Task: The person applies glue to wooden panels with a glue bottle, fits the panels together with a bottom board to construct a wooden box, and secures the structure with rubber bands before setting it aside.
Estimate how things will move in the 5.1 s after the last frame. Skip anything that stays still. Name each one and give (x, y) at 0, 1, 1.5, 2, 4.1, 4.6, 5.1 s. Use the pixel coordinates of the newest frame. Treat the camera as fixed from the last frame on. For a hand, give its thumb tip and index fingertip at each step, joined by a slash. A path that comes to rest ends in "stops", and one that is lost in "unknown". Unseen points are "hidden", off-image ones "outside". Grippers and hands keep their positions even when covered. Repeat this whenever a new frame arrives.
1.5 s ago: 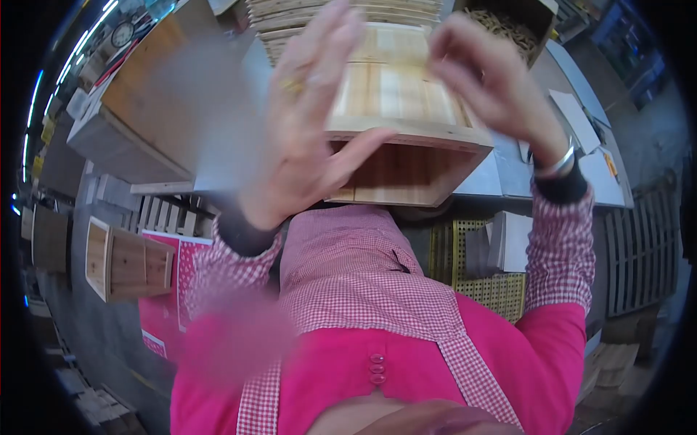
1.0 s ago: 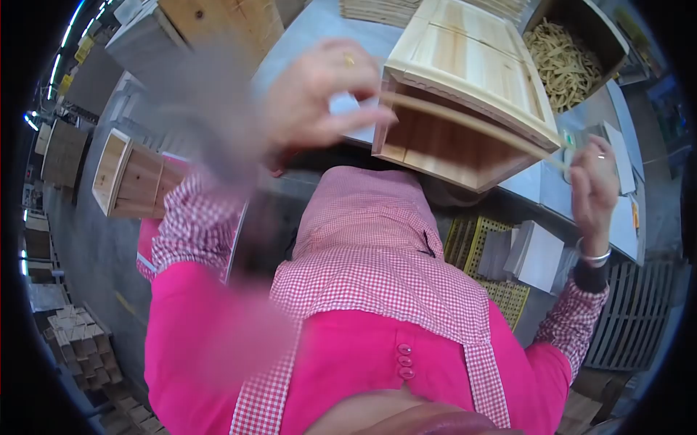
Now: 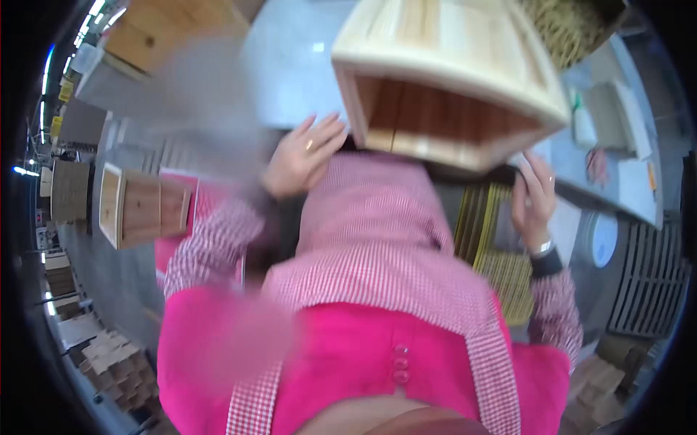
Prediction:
tapered wooden box: (446, 82) (455, 62) outside outside (447, 41) (463, 27) outside
tan rubber band: (432, 102) (458, 7) (455, 5) (442, 29) (458, 45) (488, 41) (497, 26)
pink cloth rag: (597, 165) (597, 165) (597, 165) (597, 165) hidden (604, 157) (507, 79)
left hand: (320, 150)/(340, 130) outside outside outside outside outside outside
right hand: (525, 170)/(526, 154) outside/(511, 4) outside (534, 14)/(553, 2) outside (599, 155)/(609, 149) (507, 90)/(500, 80)

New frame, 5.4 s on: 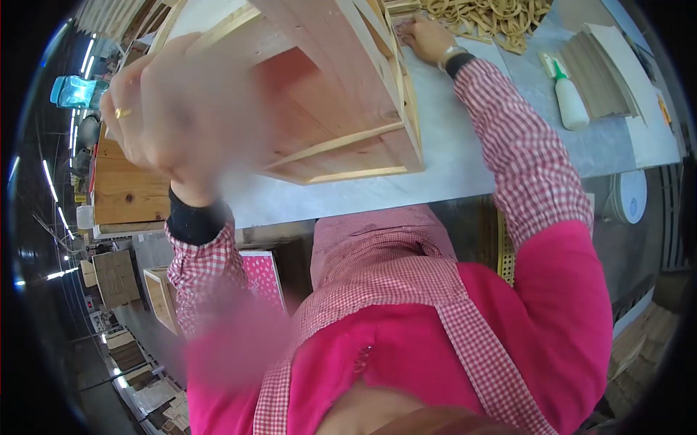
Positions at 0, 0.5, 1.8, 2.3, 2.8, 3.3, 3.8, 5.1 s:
tapered wooden box: (316, 92) (328, 105) (300, 82) (203, 49) (206, 25) (242, 38) (237, 48) (238, 45)
tan rubber band: (338, 142) (395, 127) (307, 138) hidden hidden hidden hidden hidden
pink cloth rag: (406, 29) (537, 155) hidden hidden (601, 140) stops
left hand: (219, 65)/(193, 29) (212, 50)/(185, 32) (205, 76)/(208, 76) (110, 144)/(103, 125) (110, 55)/(132, 37) outside (153, 8)/(185, 9) unknown
right hand: (410, 38)/(407, 34) (530, 165)/(529, 157) outside outside outside outside outside unknown

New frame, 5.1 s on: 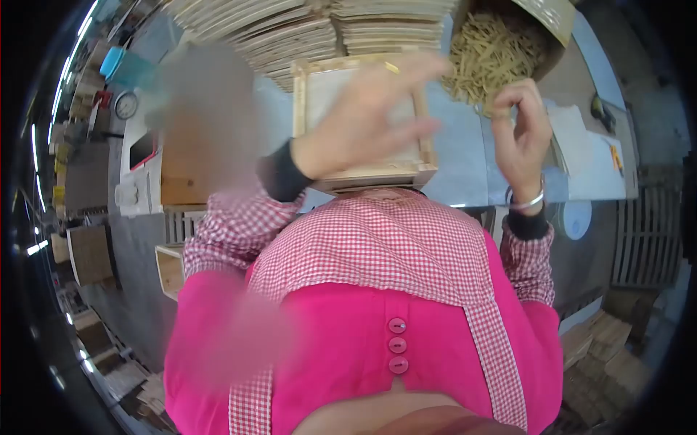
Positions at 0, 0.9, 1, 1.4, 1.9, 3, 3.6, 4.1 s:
tapered wooden box: (363, 122) (363, 122) (363, 122) (363, 122) (363, 122) (377, 118) (375, 114) (370, 112)
tan rubber band: (492, 110) (334, 87) (339, 50) (352, 120) (359, 167) (360, 148) (375, 151) hidden
left hand: (422, 107)/(433, 65) (288, 81)/(274, 85) (270, 71)/(260, 76) (284, 156)/(280, 135) (301, 179)/(287, 174) (287, 74)/(297, 72) (315, 93)/(317, 84) (286, 38)/(316, 46)
right hand: (501, 109)/(503, 102) (401, 109)/(415, 99) (424, 59)/(445, 61) (446, 134)/(463, 126) (430, 164)/(456, 168) (461, 110)/(450, 98) (436, 83)/(434, 66) (470, 136)/(451, 134)

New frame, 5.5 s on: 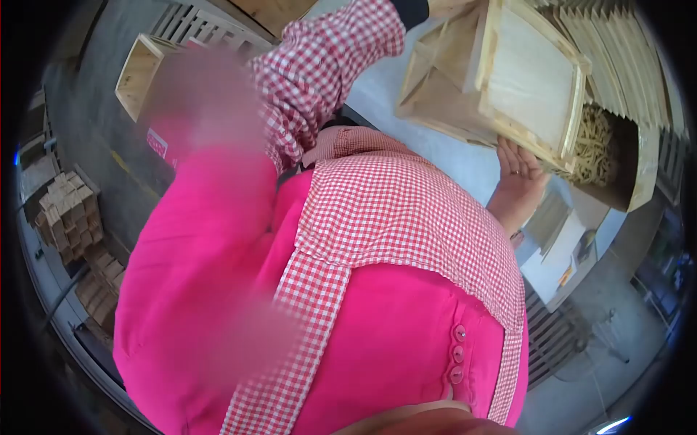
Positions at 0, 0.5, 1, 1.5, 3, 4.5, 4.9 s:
tapered wooden box: (501, 87) (489, 107) (530, 98) (461, 58) (459, 39) (506, 103) (440, 58)
left hand: outside (496, 44)/(489, 42) (484, 39)/(483, 30) (389, 69)/(394, 61) (296, 9)/outside (546, 181)/(579, 146) (337, 12)/(348, 17)
right hand: (545, 166)/(529, 140) (559, 151)/(567, 135) (577, 127)/(581, 111) (484, 113)/(477, 106) (500, 125)/(489, 99) (571, 179)/(572, 169) (388, 72)/(376, 40)

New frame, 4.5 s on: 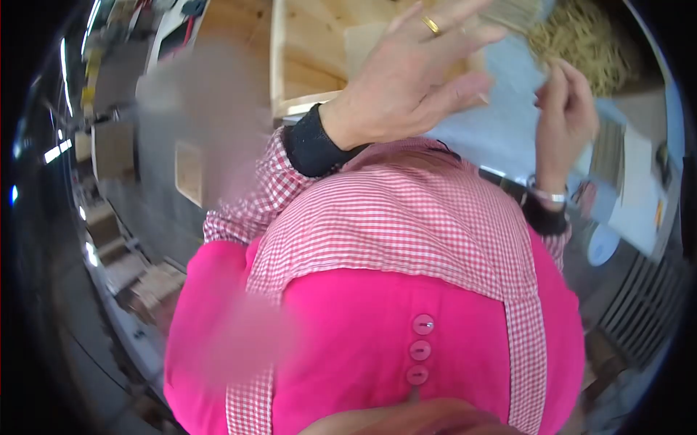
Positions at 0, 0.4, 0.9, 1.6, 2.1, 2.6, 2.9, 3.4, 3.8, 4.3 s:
tapered wooden box: (343, 54) (289, 71) (272, 61) (266, 43) (349, 20) (340, 50) (242, 132) (232, 266) (201, 249) (195, 230)
left hand: (473, 85)/(481, 17) (290, 68)/(304, 65) (321, 77)/(329, 81) outside outside (293, 37)/(316, 28) (259, 153)/(267, 132) (240, 289)/(242, 282) (213, 244)/(217, 237) (226, 210)/(219, 213)
right hand: (551, 70)/(544, 58) (287, 99)/(262, 87) (304, 118)/(280, 96) (283, 117)/(268, 91) outside (474, 4)/(480, 0) (351, 16)/(352, 13) (317, 119)/(318, 108) (370, 150)/(379, 144) (426, 183)/(438, 183)

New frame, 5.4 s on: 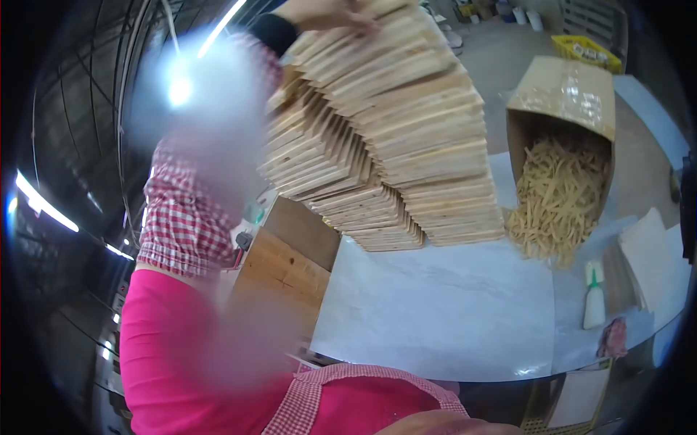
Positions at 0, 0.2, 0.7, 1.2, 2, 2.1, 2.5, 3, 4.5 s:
white glue bottle with green nozzle: (594, 302) (594, 302) (594, 302) (594, 302) (594, 302) (594, 302) (594, 302) (594, 300) (490, 302)
small stack of wooden panels: (365, 13) (373, 8) (265, 97) (321, 221) (406, 372) (410, 367) (400, 376) (412, 371) (405, 368)
left hand: (378, 18)/outside (361, 28)/(351, 9) (270, 38)/(260, 33) (215, 251)/(212, 232) (380, 389)/(392, 379) (380, 391)/(392, 382) (370, 400)/(378, 392) (371, 400)/(387, 396) (376, 398)/(382, 390)
right hand: (464, 376)/(467, 378) (464, 374)/(467, 376) (472, 399)/(473, 401) (500, 403)/(505, 402) (450, 335)/(452, 324) (450, 315)/(453, 304) (430, 337)/(435, 325) (584, 318)/(602, 307) (483, 308)/(495, 294)

